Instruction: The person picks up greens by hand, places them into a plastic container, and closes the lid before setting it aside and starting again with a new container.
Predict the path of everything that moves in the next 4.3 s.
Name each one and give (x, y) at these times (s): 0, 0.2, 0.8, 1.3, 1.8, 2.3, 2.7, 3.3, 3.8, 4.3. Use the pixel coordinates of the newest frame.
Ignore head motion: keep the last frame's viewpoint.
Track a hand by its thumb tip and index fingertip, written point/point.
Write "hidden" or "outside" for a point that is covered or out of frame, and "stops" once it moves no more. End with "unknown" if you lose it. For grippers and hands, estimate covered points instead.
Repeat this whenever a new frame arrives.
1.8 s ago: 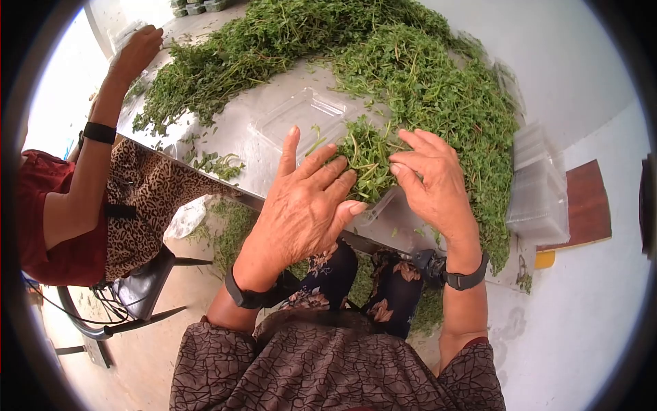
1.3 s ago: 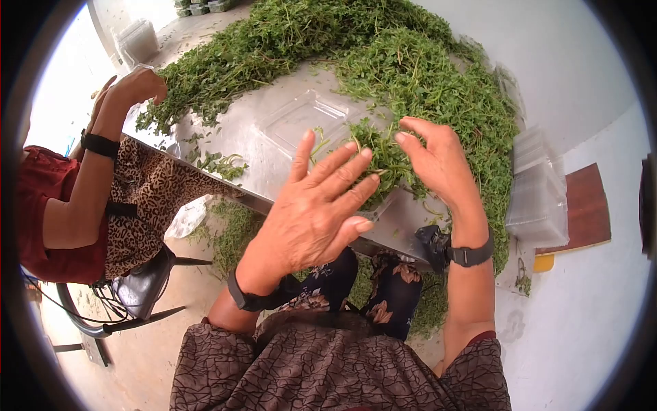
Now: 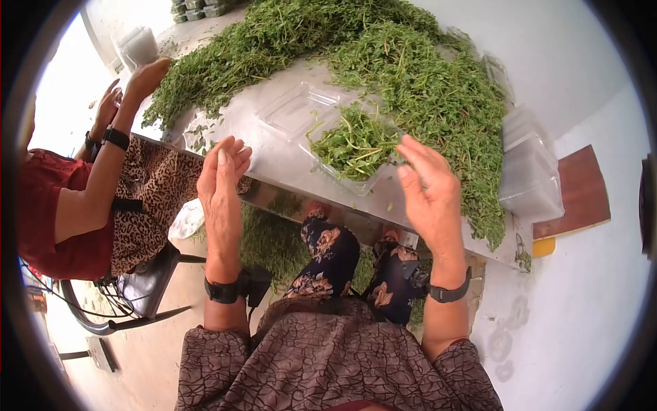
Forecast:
leafy green sprig: hidden hidden hidden hidden hidden (458, 100) (453, 122) (358, 137) (366, 145) (339, 145)
left hand: (219, 152)/(231, 138) (242, 158)/(253, 143) (282, 171)/(296, 159) (345, 231)/(353, 223) (371, 257)/(372, 252) (355, 238)/(360, 240) (353, 240)/(355, 241) (353, 240)/(357, 246) (342, 239)/(344, 243) (336, 240)/(340, 243)
right hand: (400, 168)/(402, 147) (380, 170)/(381, 148) (375, 183)/(376, 161) (466, 166)/(469, 148) (445, 109)/(452, 92) (465, 106)/(468, 107) (476, 116)/(470, 119) (381, 127)/(376, 137) (402, 127)/(394, 129) (356, 150)/(352, 138)

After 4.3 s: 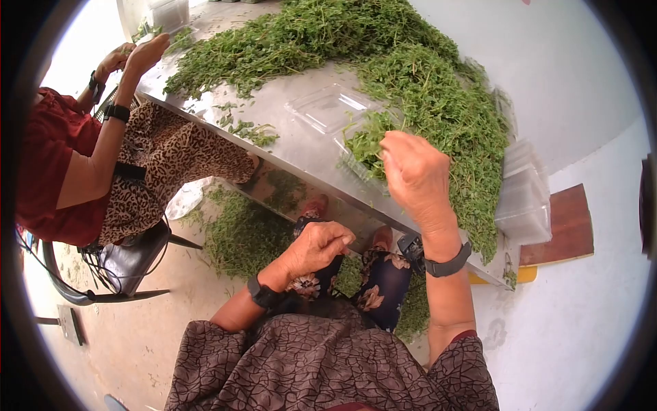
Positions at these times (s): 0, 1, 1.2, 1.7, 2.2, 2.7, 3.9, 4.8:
clear plastic clamshell container with greens: (355, 130) (355, 130) (355, 130) (355, 130) (355, 130) (360, 139) (371, 189) (378, 196)
left hand: (348, 237)/(350, 240) (318, 192)/(324, 185) (321, 156)/(329, 135) (363, 152)/(361, 135) (333, 145)/(333, 125) (278, 117)/(273, 105) (344, 248)/(376, 239) (352, 232)/(349, 183)
right hand: (388, 154)/(387, 142) (387, 155)/(382, 145) (379, 145)/(377, 116) (393, 156)/(384, 136) (430, 172)/(432, 148) (389, 199)/(390, 182) (432, 232)/(433, 196) (409, 251)/(410, 236)

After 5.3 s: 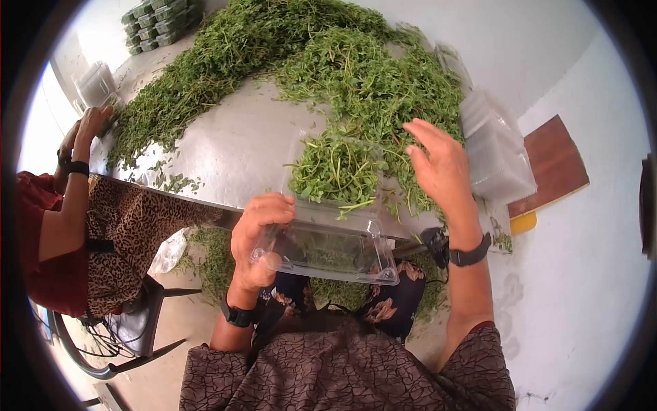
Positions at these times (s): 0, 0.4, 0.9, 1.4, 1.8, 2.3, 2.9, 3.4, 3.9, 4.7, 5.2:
clear plastic clamshell container with greens: (331, 203) (330, 203) (327, 205) (324, 207) (325, 211) (326, 209) (329, 199) (330, 192) (338, 163) (340, 165) (335, 164)
sprig with reddish-brown stem: hidden (382, 123) (373, 115) (320, 178) (320, 186) (320, 186) (320, 186) (320, 186) (324, 186) (324, 182) (319, 178)
left hand: (281, 261)/(287, 215) (280, 262)/(287, 218) (284, 263)/(288, 217) (283, 271)/(287, 221) (290, 269)/(290, 221) (280, 261)/(287, 221) (279, 248)/(290, 214) (285, 227)/(287, 204) (283, 183)/(284, 181) (288, 174)/(283, 148) (288, 166)/(284, 146)
right hand: (415, 147)/(411, 126) (393, 128)/(386, 120) (403, 113)/(397, 110) (356, 159)/(345, 146) (345, 183)/(325, 168) (376, 177)/(343, 158) (390, 230)/(370, 194) (385, 243)/(379, 210) (379, 189)/(381, 165) (378, 193)/(386, 157) (382, 183)/(395, 148)

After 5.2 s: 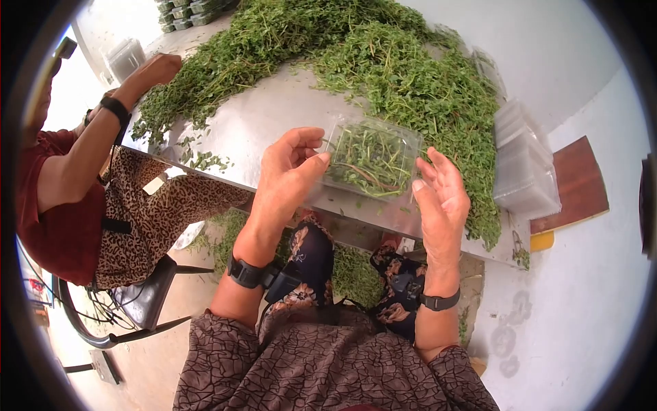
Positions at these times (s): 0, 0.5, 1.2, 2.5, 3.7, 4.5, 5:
clear plastic clamshell container with greens: (371, 159) (370, 159) (375, 173) (392, 186) (375, 187) stops
left hand: (325, 155)/(322, 135) (322, 138)/(333, 143) (323, 163)/(319, 133) (371, 199)/(381, 171) (327, 173)/(326, 158) (322, 178)/(322, 164) (320, 183)/(320, 167)
right hand: (417, 183)/(433, 150) (418, 180)/(418, 160) (427, 171)/(430, 154) (426, 187)/(432, 167) (423, 190)/(430, 179) stops

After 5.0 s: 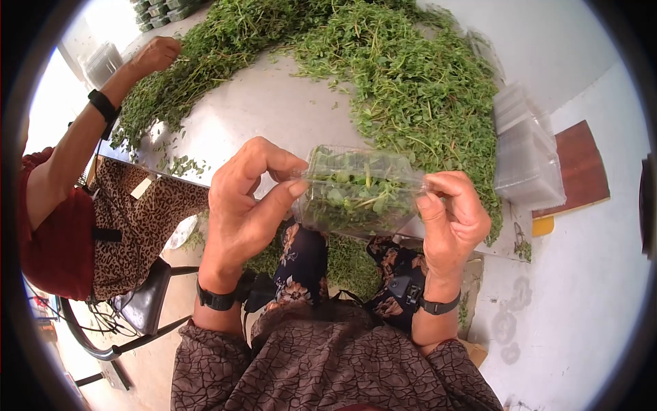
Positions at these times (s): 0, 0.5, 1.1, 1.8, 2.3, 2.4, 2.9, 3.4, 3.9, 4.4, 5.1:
left hand: (298, 187)/(296, 170) (295, 189)/(297, 170) (294, 194)/(294, 175) (295, 190)/(294, 177) (293, 192)/(295, 180) (296, 193)/(303, 179) (288, 192)/(291, 177) (286, 191)/(289, 180) (283, 192)/(286, 185) (288, 185)/(291, 177) (307, 188)/(303, 178)
right hand: (419, 192)/(429, 178) (420, 195)/(432, 185) (418, 194)/(433, 190) (419, 199)/(434, 193) (425, 201)/(435, 187) (426, 203)/(432, 187) (428, 203)/(433, 195) (430, 203)/(435, 201) (429, 202)/(434, 202) (427, 201)/(434, 199) (435, 201)/(438, 176)

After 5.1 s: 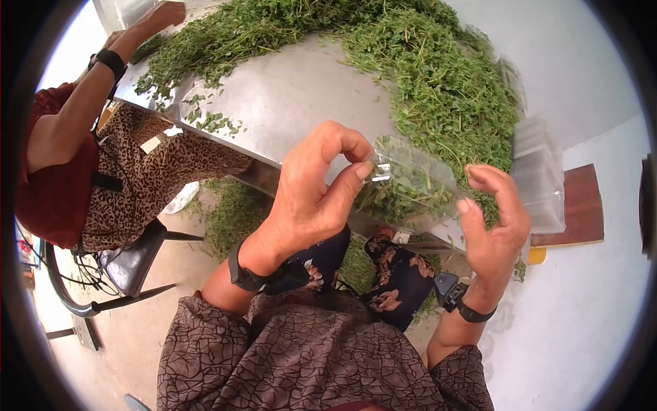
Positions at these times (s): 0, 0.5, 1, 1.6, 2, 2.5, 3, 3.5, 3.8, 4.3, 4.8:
clear plastic clamshell container with greens: (407, 185) (403, 196) (404, 196) (403, 193) (416, 188) (355, 135) (361, 135) (363, 133) (367, 132) (387, 137) (395, 138)
left hand: (360, 164)/(361, 153) (372, 190)/(381, 178) (380, 200)/(383, 188) (377, 195)/(382, 185) (371, 168)/(374, 148) (294, 120)/(291, 116) (323, 139)/(280, 106) (346, 162)/(308, 108) (346, 153)/(316, 97) (368, 164)/(355, 99) (342, 154)/(322, 79)
right hand: (467, 199)/(474, 177) (422, 194)/(424, 175) (419, 205)/(426, 190) (420, 200)/(425, 189) (437, 186)/(448, 155) (440, 218)/(448, 201) (448, 209)/(445, 201) (440, 164)/(434, 146) (415, 144)/(400, 137) (425, 159)/(402, 152) (466, 177)/(432, 148)

